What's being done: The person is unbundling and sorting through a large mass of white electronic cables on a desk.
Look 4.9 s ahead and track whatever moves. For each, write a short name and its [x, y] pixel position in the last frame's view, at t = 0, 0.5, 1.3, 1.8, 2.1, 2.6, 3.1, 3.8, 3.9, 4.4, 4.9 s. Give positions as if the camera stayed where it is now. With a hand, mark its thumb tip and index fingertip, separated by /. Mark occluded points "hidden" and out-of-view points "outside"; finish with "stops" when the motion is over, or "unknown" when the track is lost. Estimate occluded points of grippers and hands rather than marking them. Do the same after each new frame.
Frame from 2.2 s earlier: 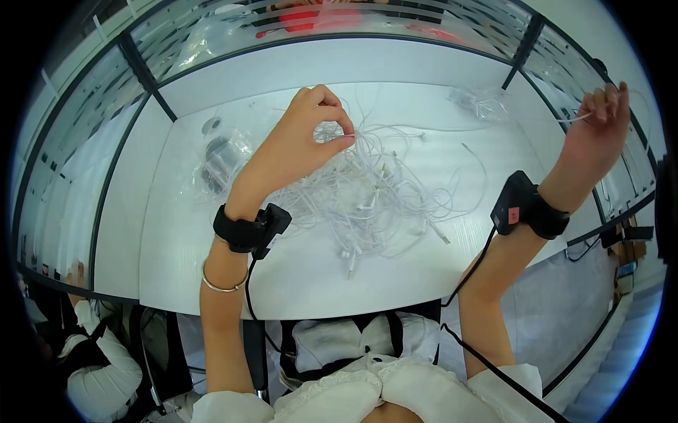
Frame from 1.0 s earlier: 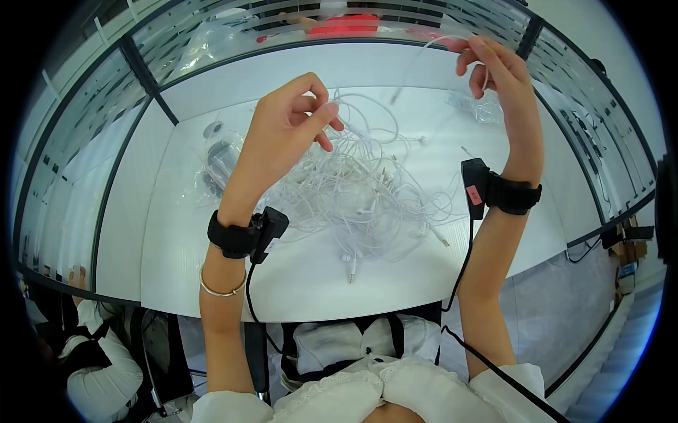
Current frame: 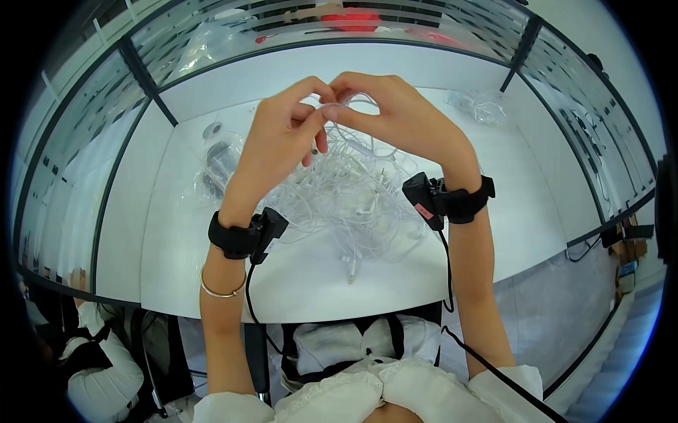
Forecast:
tangled mass of white cables: [344, 185] [323, 180] [338, 189] [318, 181] [316, 181] [318, 186] [318, 186] [333, 190] [335, 190] [326, 182] [308, 180]
single white earphone cable: [334, 105] [297, 92] [328, 117] [159, 67] [146, 84] [183, 37] [221, 28] [502, 16] [516, 37] [585, 79] [161, 39]
left hand: [330, 107]/[331, 110] [255, 74]/[261, 77] [313, 124]/[310, 119] [135, 70]/[152, 68] [127, 91]/[137, 88] [145, 59]/[167, 59] [160, 57]/[182, 56] [288, 126]/[287, 135] [290, 126]/[289, 131] [218, 56]/[235, 55] [158, 43]/[202, 33]
right hand: [332, 110]/[334, 99] [348, 107]/[352, 107] [330, 128]/[338, 119] [333, 133]/[352, 134] [345, 141]/[356, 143] [327, 138]/[315, 100] [298, 123]/[295, 133] [611, 64]/[600, 44] [626, 78]/[621, 71] [605, 63]/[594, 60] [348, 69]/[336, 75]

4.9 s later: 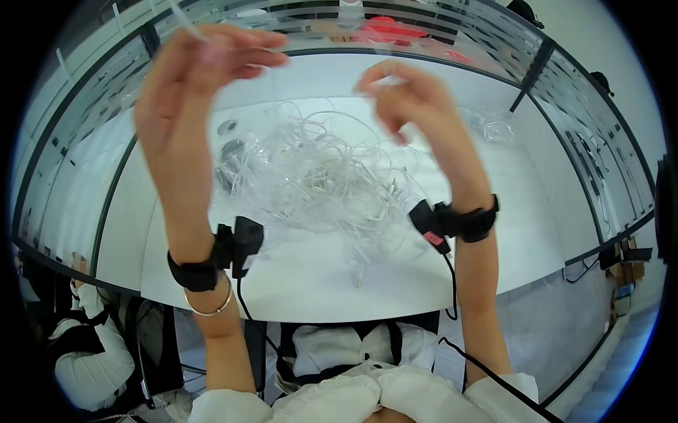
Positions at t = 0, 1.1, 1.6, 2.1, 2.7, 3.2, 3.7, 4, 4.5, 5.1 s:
tangled mass of white cables: [328, 185] [343, 192] [350, 192] [348, 194] [335, 185] [354, 194] [344, 187] [338, 186] [339, 188] [331, 188]
single white earphone cable: [207, 38] [394, 57] [474, 44] [537, 57] [508, 66] [444, 100] [487, 65] [497, 64] [490, 63] [506, 121]
left hand: [210, 43]/[249, 40] [326, 127]/[322, 117] [309, 134]/[305, 131] [323, 128]/[329, 124] [244, 83]/[256, 79] [319, 137]/[326, 122] [295, 113]/[292, 111] [304, 83]/[307, 81] [294, 92]/[291, 99] [236, 84]/[241, 104]
right hand: [374, 88]/[361, 92] [411, 50]/[375, 93] [524, 52]/[495, 65] [605, 88]/[594, 93] [543, 62]/[522, 74] [466, 75]/[444, 122] [516, 53]/[490, 77] [505, 51]/[477, 74] [512, 53]/[472, 59] [512, 121]/[510, 116]

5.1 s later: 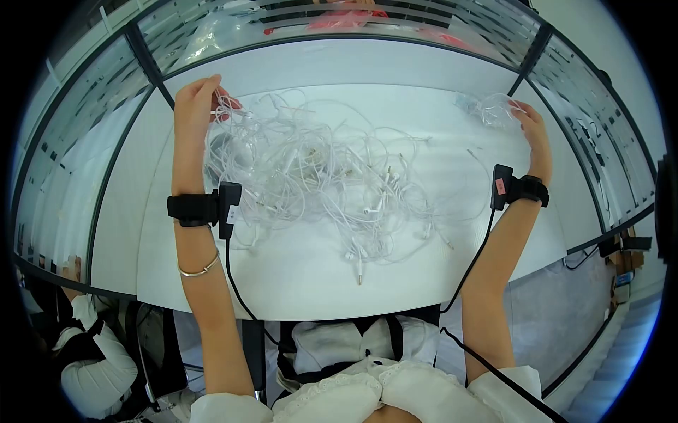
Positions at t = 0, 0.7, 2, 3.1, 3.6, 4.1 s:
tangled mass of white cables: [323, 180] [337, 183] stops
left hand: [219, 74]/[225, 94] [311, 94]/[298, 116] [314, 82]/[317, 97] [305, 89]/[305, 106] [305, 85]/[301, 104] [298, 74]/[290, 96]
right hand: [513, 105]/[510, 101] [462, 62]/[446, 64] [344, 82]/[349, 107] [335, 88]/[329, 117] [338, 95]/[351, 113] [316, 146]/[316, 128]

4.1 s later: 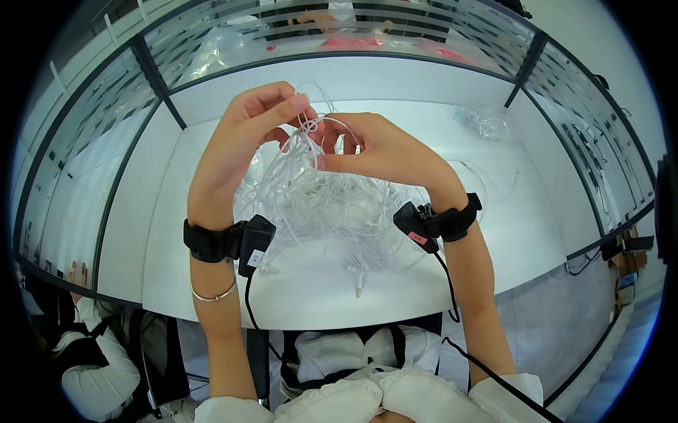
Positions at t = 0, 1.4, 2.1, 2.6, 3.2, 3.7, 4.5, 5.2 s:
single white earphone cable: hidden hidden hidden hidden hidden hidden [388, 80] [400, 90]
left hand: [301, 98]/[294, 118] [323, 120]/[322, 138] [327, 130]/[330, 144] [300, 102]/[309, 93] [268, 95]/[271, 91] [285, 103]/[286, 100] [253, 104]/[255, 103] [215, 114]/[220, 108]
right hand: [318, 164]/[318, 147] [343, 123]/[343, 133] [356, 114]/[340, 63] [391, 94]/[385, 118] [395, 110]/[361, 108] [341, 139]/[336, 129] [386, 76]/[382, 84] [396, 90]/[398, 96]

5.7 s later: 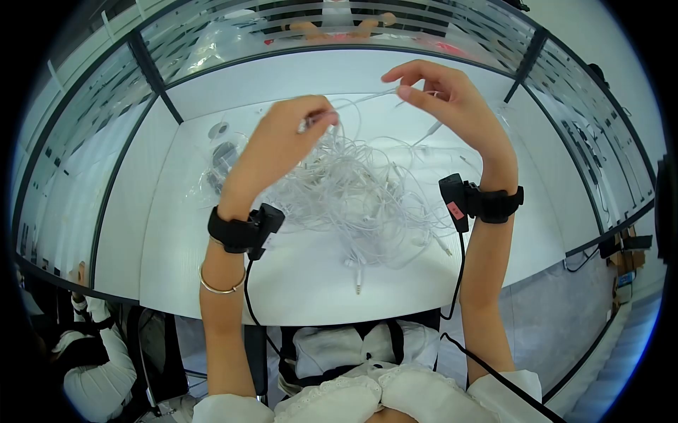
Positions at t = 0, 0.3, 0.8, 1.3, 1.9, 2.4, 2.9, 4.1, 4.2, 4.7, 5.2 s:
single white earphone cable: [403, 90] [413, 92] [435, 91] [421, 107] hidden hidden hidden hidden hidden hidden hidden
left hand: [334, 122]/[328, 122] [308, 114]/[306, 114] [305, 127]/[309, 116] [309, 126]/[309, 127] [309, 126]/[314, 128] [320, 124]/[316, 122] [317, 112]/[313, 105] [329, 105]/[323, 102] [324, 102]/[321, 99] [336, 114]/[332, 117] [336, 114]/[334, 122]
right hand: [402, 91]/[391, 84] [415, 87]/[404, 83] [431, 69]/[420, 73] [420, 99]/[420, 106] [343, 132]/[341, 127] [346, 113]/[346, 118] [356, 100]/[355, 98] [343, 99]/[344, 101] [351, 93]/[351, 95] [342, 102]/[344, 106] [347, 95]/[351, 107]

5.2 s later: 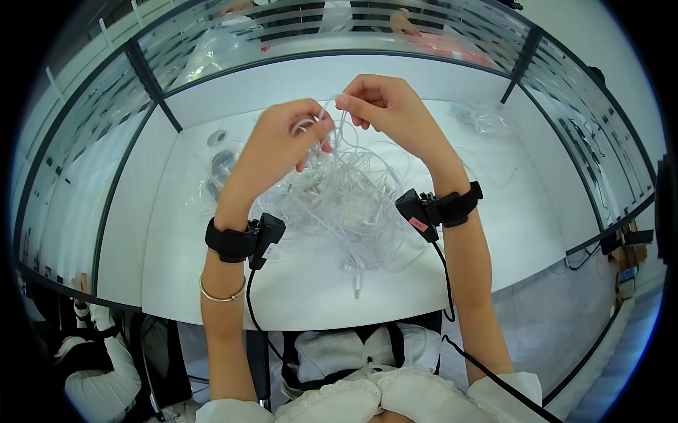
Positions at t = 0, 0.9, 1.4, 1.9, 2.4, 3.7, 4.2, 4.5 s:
single white earphone cable: hidden hidden [346, 84] [337, 99] [356, 85] [451, 59] [477, 48] [457, 56]
left hand: [331, 122]/[329, 129] [331, 102]/[330, 104] [337, 118]/[336, 117] [338, 117]/[337, 121] [316, 107]/[320, 106] [317, 120]/[315, 115] [326, 129]/[326, 128] [308, 105]/[313, 115]
right hand: [340, 103]/[345, 115] [332, 120]/[333, 121] [350, 84]/[348, 89] [345, 87]/[339, 82] [364, 87]/[360, 105] [471, 56]/[457, 69] [506, 48]/[484, 51] [482, 59]/[470, 72]

